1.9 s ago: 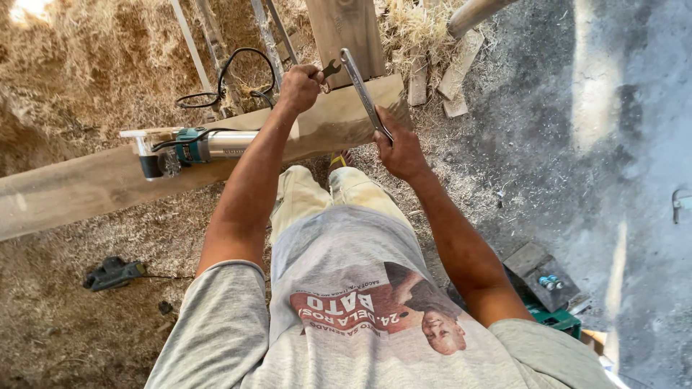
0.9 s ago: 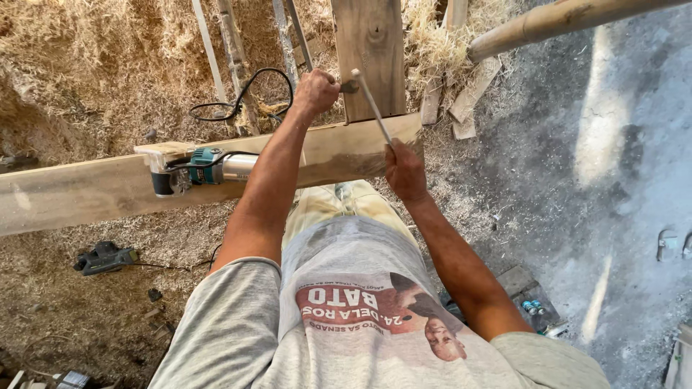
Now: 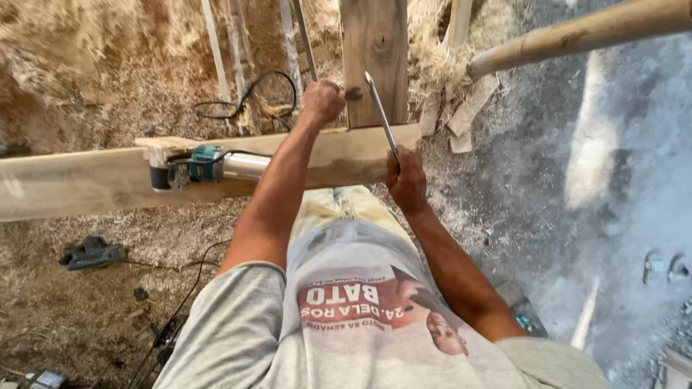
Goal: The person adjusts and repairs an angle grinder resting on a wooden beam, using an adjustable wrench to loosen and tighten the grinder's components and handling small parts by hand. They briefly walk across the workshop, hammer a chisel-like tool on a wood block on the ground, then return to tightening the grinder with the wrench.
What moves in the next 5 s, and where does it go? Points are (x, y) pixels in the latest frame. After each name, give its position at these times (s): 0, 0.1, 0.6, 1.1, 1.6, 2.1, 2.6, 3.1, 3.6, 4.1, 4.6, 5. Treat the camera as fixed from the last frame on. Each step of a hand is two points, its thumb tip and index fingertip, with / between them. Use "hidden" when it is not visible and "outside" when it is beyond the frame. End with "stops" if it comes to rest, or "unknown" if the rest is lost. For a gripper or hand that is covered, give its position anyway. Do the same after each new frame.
small dark open-end wrench: (351, 95) (349, 94) (352, 97) (352, 94) (349, 93) (349, 85) (345, 83) (343, 87) (346, 86) (348, 88) stops
silver adjustable wrench: (384, 117) (374, 125) (382, 118) (391, 112) (383, 117) (389, 122) (379, 110) (369, 117) (372, 102) (385, 103) (370, 113) (372, 114)

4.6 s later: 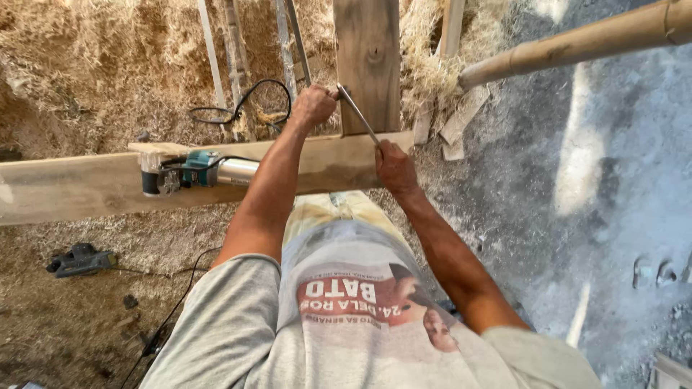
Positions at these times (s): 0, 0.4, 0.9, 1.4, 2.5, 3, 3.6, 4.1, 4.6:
small dark open-end wrench: (337, 95) (340, 96) (350, 85) (336, 104) (130, 177) (125, 185) (207, 216) (180, 218) (166, 232)
silver adjustable wrench: (361, 118) (363, 119) (381, 121) (370, 130) (336, 145) stops
teal and silver corded grinder: (220, 170) (220, 170) (220, 170) (220, 170) (220, 170) (240, 185) (259, 174) (235, 172) (226, 178)
left hand: (339, 90)/(336, 97) (344, 94)/(336, 101) (347, 84)/(344, 104) (332, 103)/(330, 129) (127, 181)/(136, 182) (124, 188)/(132, 187) (196, 224)/(199, 219) (182, 219)/(179, 204) (168, 232)/(171, 214)
right hand: (372, 142)/(377, 141) (374, 146)/(378, 147) (387, 154)/(395, 144) (361, 172)/(382, 150) (234, 228)/(227, 183) (222, 240)/(224, 205) (207, 234)/(218, 195) (166, 240)/(184, 208) (156, 253)/(169, 212)

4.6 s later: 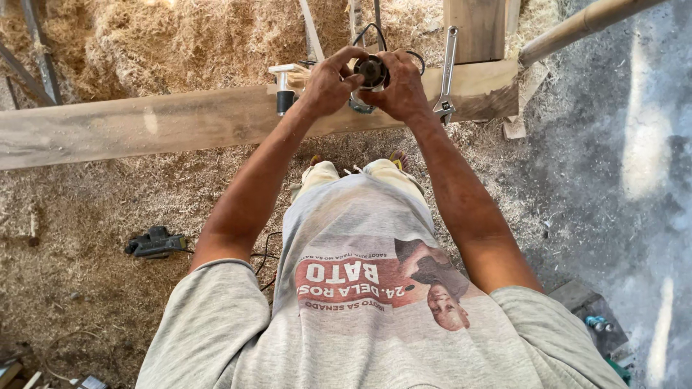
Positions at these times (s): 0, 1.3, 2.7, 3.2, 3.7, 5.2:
silver adjustable wrench: (448, 73) (448, 73) (435, 89) (412, 106) (415, 113) (427, 109)
teal and silver corded grinder: (369, 78) (365, 78) (358, 77) (359, 81) (380, 63) (397, 52)
left hand: (362, 76)/(369, 57) (367, 79)/(369, 47) (361, 71)/(372, 37) (365, 74)/(370, 42) (385, 59)/(387, 25) (402, 50)/(402, 7)
right hand: (350, 95)/(369, 53) (380, 89)/(388, 50) (435, 81)/(430, 76) (406, 79)/(398, 93) (412, 67)/(405, 82) (423, 51)/(421, 70)

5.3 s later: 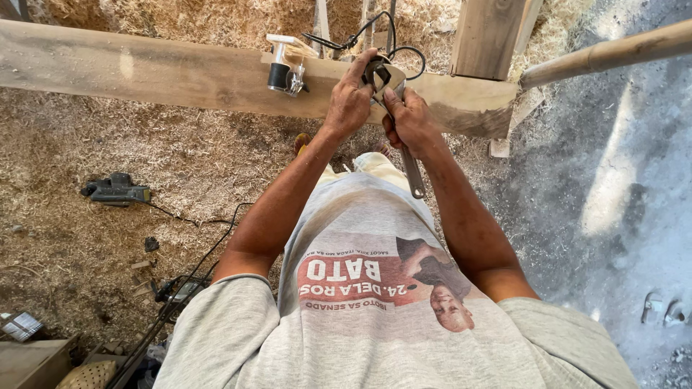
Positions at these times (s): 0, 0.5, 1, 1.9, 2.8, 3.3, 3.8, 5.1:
silver adjustable wrench: (400, 132) (399, 132) (404, 133) (404, 160) (408, 161) (405, 158) (400, 157) (402, 175)
teal and silver corded grinder: (376, 76) (382, 75) (385, 76) (381, 110) (387, 107) (386, 107) (384, 106) (375, 128)
left hand: (370, 84)/(374, 44) (374, 86)/(378, 50) (375, 89)/(381, 54) (374, 117)/(379, 86) (382, 115)/(385, 87) (381, 116)/(385, 86) (373, 114)/(384, 87) (378, 129)/(369, 159)
right hand: (388, 92)/(386, 107) (397, 94)/(391, 103) (399, 93)/(395, 109) (390, 126)/(392, 138) (403, 131)/(400, 139) (397, 123)/(395, 134) (392, 119)/(389, 131) (385, 144)/(390, 153)

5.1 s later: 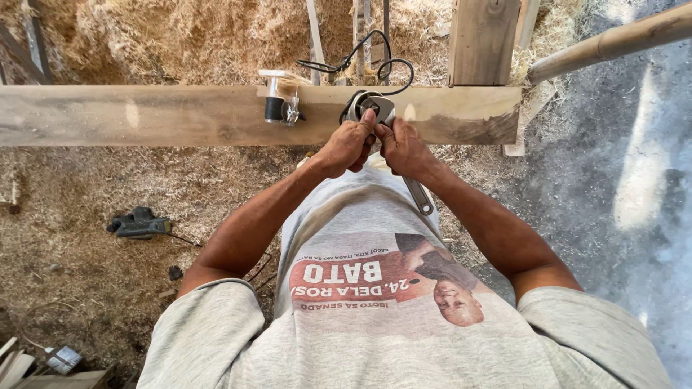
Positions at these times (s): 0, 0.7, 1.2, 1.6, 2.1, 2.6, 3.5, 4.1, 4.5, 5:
small dark open-end wrench: hidden hidden (380, 154) (378, 159) (380, 151) (374, 157) (372, 142) hidden hidden hidden
silver adjustable wrench: (401, 158) (412, 175) (435, 150) (437, 150) (433, 168) (426, 184) (413, 181) (451, 202) (484, 192) (465, 140)
teal and silver corded grinder: (365, 108) (363, 132) (369, 139) (372, 143) (379, 138) (376, 144) (379, 135) (419, 157) (398, 151) (399, 144)
left hand: (369, 108)/(363, 143) (377, 143)/(363, 176) (380, 163)/(358, 184) (373, 162)/(371, 189) (375, 145)/(376, 175) (371, 158)/(364, 183) (359, 138)/(374, 117) (421, 167)/(427, 136) (433, 152)/(442, 135) (439, 159)/(434, 131)
right hand: (378, 124)/(387, 135) (385, 154)/(394, 157) (405, 155)/(413, 152) (409, 154)/(416, 152) (405, 153)/(405, 157) (398, 164)/(402, 173) (395, 156)/(392, 162) (446, 165)/(433, 172) (485, 163)/(489, 158) (467, 133)/(479, 124)

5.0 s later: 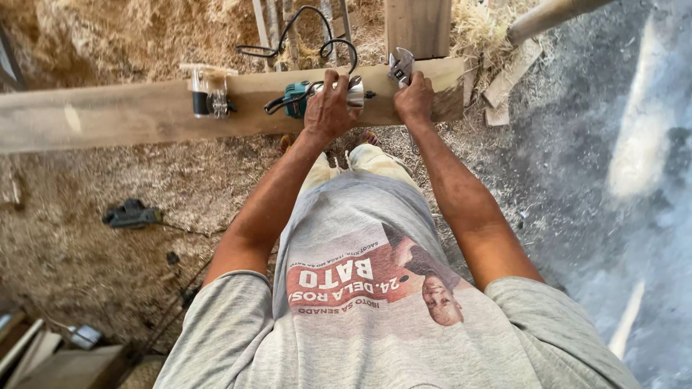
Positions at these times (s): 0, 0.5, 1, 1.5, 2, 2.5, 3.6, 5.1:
small dark open-end wrench: hidden (338, 73) (224, 251) outside outside outside outside outside
silver adjustable wrench: (408, 86) (403, 55) (403, 55) hidden hidden hidden hidden hidden
teal and silver corded grinder: (322, 96) (296, 77) (296, 77) (296, 77) (296, 77) (296, 77) (296, 77) hidden
left hand: (361, 109)/(349, 74) (334, 81)/(335, 78) (225, 258)/(229, 255) outside outside outside outside outside
right hand: (398, 76)/(412, 63) (340, 79)/(336, 52) (220, 249)/(216, 245) outside outside outside outside outside

